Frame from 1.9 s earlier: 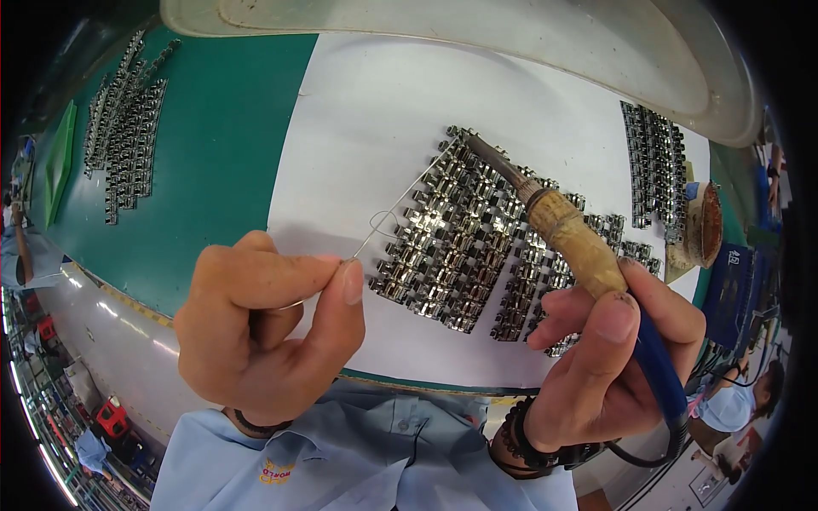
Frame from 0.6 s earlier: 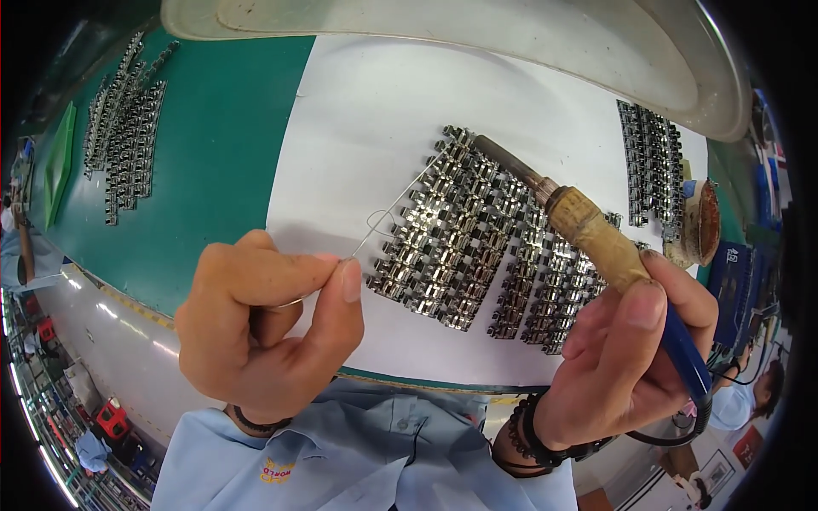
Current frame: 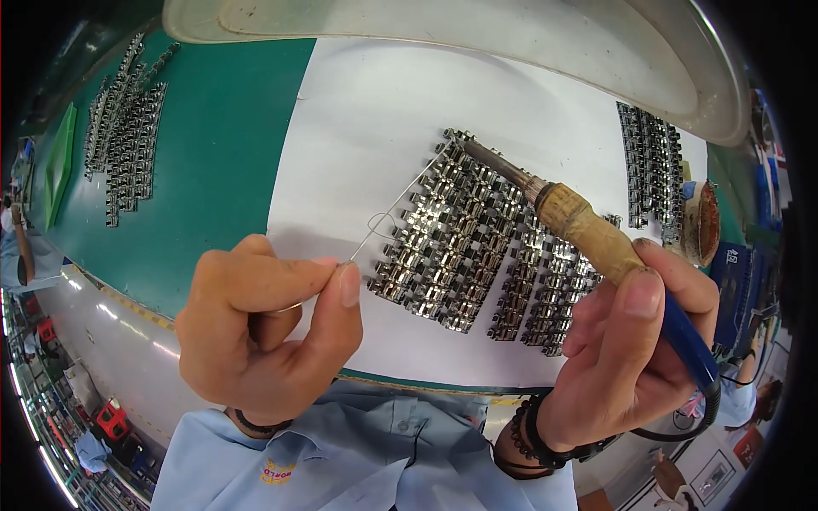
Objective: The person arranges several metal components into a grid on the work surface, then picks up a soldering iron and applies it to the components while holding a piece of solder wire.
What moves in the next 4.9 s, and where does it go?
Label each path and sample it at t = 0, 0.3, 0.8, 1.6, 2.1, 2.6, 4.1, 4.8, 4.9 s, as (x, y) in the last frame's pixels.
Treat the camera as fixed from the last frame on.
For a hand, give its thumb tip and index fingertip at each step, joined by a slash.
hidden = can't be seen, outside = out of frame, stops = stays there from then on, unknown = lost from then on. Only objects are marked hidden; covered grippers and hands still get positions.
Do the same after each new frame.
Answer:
soldering iron with tan and blue handle: (597, 238) (661, 259) (637, 229) (615, 207) (635, 242) (596, 239) (598, 236) (588, 270) (586, 269)
right hand: (661, 270)/(646, 235) (730, 299)/(714, 246) (703, 261)/(682, 225) (681, 230)/(656, 194) (704, 287)/(693, 238) (683, 285)/(674, 232) (664, 278)/(652, 229) (625, 339)/(642, 278) (614, 341)/(634, 281)

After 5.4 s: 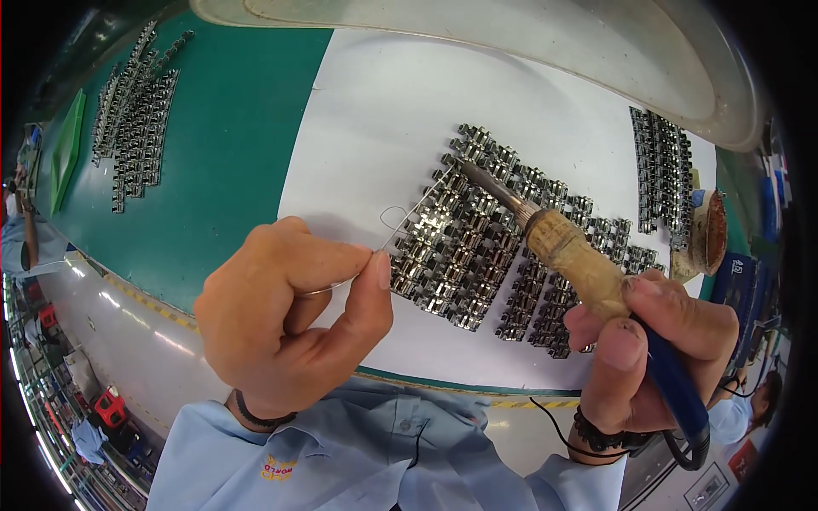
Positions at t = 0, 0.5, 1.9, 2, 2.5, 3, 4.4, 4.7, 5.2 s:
soldering iron with tan and blue handle: (584, 266) (601, 264) (594, 262) (595, 262) (614, 303) (583, 278) (591, 278) (605, 303) (586, 283)
thin silver solder wire: (387, 243) (385, 245) (395, 232) (396, 231) (396, 237) (397, 237) (401, 230) (401, 240) (410, 224)
left hand: (368, 259)/(356, 271) (367, 261)/(355, 274) (371, 246)/(364, 261) (370, 242)/(365, 257) (375, 258)/(366, 264) (378, 259)/(368, 265) (373, 244)/(365, 259) (380, 249)/(368, 266) (387, 239)/(385, 249)
right hand: (619, 336)/(638, 273) (650, 325)/(663, 263) (644, 314)/(656, 257) (645, 313)/(654, 255) (649, 343)/(660, 279) (627, 348)/(640, 278) (660, 334)/(660, 278) (663, 356)/(666, 297) (647, 339)/(644, 285)

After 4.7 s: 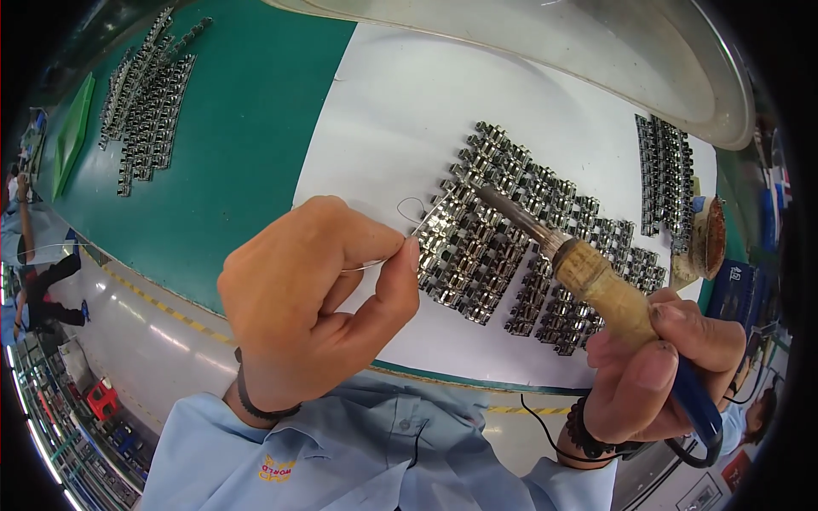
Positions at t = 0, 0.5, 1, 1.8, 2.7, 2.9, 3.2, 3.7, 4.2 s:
soldering iron with tan and blue handle: (612, 295) (595, 275) (613, 299) (585, 287) (593, 288) (603, 291) (630, 317) (599, 287) (610, 293)
thin silver solder wire: (417, 230) (426, 215) (422, 228) (430, 213) (428, 215) (430, 214) (394, 236) (428, 224) (424, 225)
left hand: (395, 238)/(384, 253) (402, 230)/(401, 238) (398, 238)/(392, 252) (403, 230)/(403, 239) (404, 230)/(404, 238) (405, 227)/(401, 237) (374, 236)/(363, 245) (401, 241)/(387, 252) (400, 242)/(386, 252)
right hand: (667, 344)/(669, 291) (653, 327)/(649, 279) (660, 356)/(668, 308) (634, 352)/(648, 290) (644, 340)/(649, 292) (665, 356)/(663, 307) (686, 366)/(683, 311) (656, 338)/(653, 286) (666, 350)/(663, 295)

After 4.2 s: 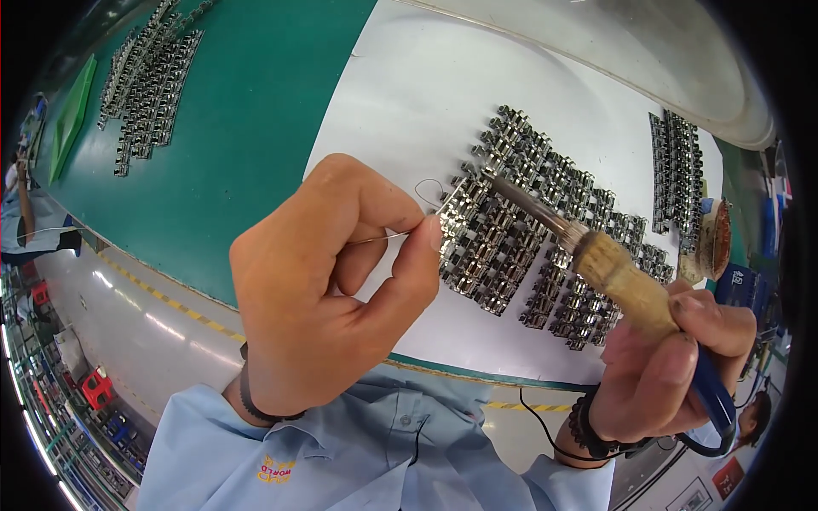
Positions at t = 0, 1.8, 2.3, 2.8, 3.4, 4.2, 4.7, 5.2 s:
soldering iron with tan and blue handle: (629, 286) (606, 301) (605, 290) (608, 289) (612, 297) (587, 328) (578, 320) (597, 321)
thin silver solder wire: (440, 210) hidden (440, 208) (439, 207) (438, 204) (428, 226) stops
right hand: (684, 345)/(679, 291) (666, 358)/(666, 310) (672, 340)/(661, 293) (676, 336)/(668, 290) (676, 356)/(662, 308) (639, 389)/(656, 340) (618, 390)/(634, 332) (646, 387)/(654, 338)

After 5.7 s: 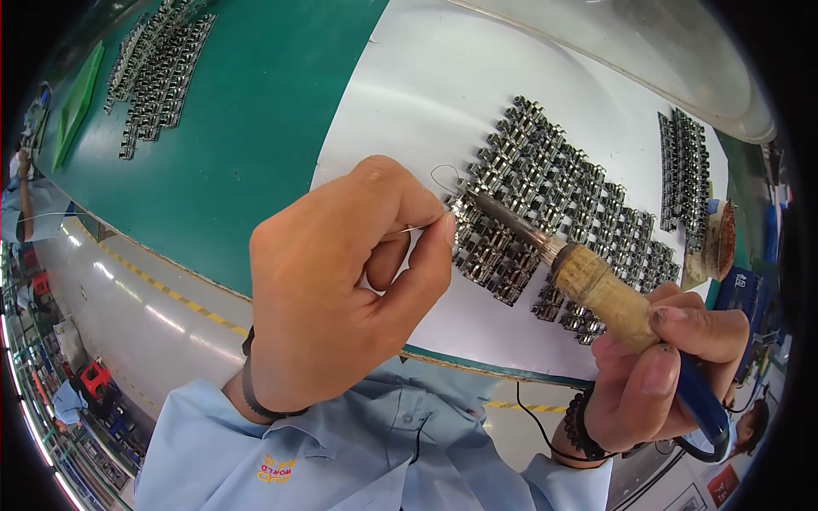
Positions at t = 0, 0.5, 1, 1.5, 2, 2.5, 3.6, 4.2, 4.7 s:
soldering iron with tan and blue handle: (610, 298) (641, 321) (604, 337) (585, 326) (612, 336) (595, 324) (616, 332) (566, 371) (565, 354)
thin silver solder wire: (455, 207) (388, 211) (434, 222) (440, 222) (446, 231) (446, 224) (425, 235) stops
left hand: (427, 221)/(424, 232) (373, 236)/(355, 248) (406, 237)/(397, 240) (414, 233)/(406, 233) (412, 235)/(408, 241) (417, 231)/(410, 240) (379, 243)/(373, 238) (394, 246)/(388, 250) (397, 243)/(391, 247)
right hand: (665, 355)/(661, 302) (674, 390)/(684, 340) (650, 401)/(666, 358) (630, 397)/(654, 343) (653, 400)/(670, 354) (647, 386)/(659, 343) (671, 391)/(676, 348) (585, 444)/(621, 401) (593, 426)/(627, 378)

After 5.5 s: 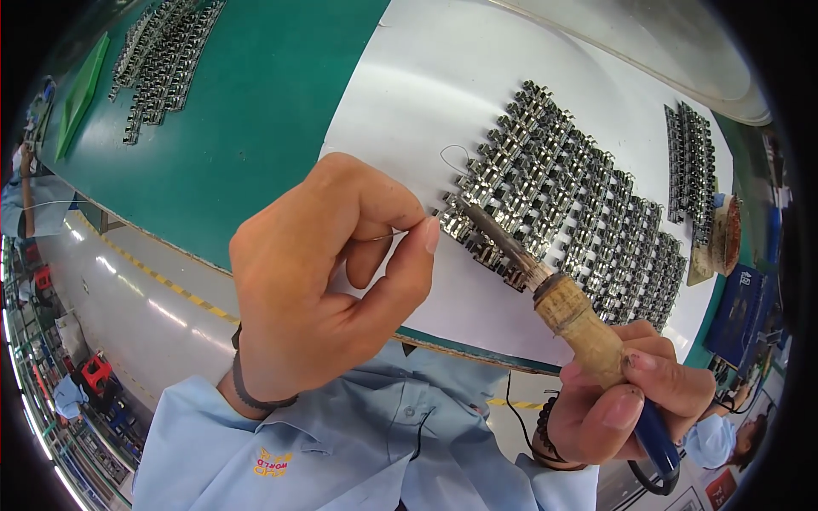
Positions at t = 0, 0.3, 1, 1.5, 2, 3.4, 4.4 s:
soldering iron with tan and blue handle: (587, 333) (587, 336) (606, 320) (602, 317) (615, 341) (582, 357) (593, 364)
thin silver solder wire: (440, 215) (438, 216) (437, 216) (440, 213) (411, 232) (427, 234) (426, 228)
left hand: (409, 220)/(404, 224) (408, 220)/(402, 224) (407, 222)/(402, 227) (411, 222)/(403, 223) (378, 237)/(365, 232) (394, 239)/(387, 239) (399, 229)/(388, 234)
right hand: (624, 396)/(650, 355) (630, 399)/(652, 357) (651, 373)/(655, 347) (658, 380)/(658, 341) (661, 399)/(667, 364) (622, 420)/(649, 377) (630, 428)/(653, 387)

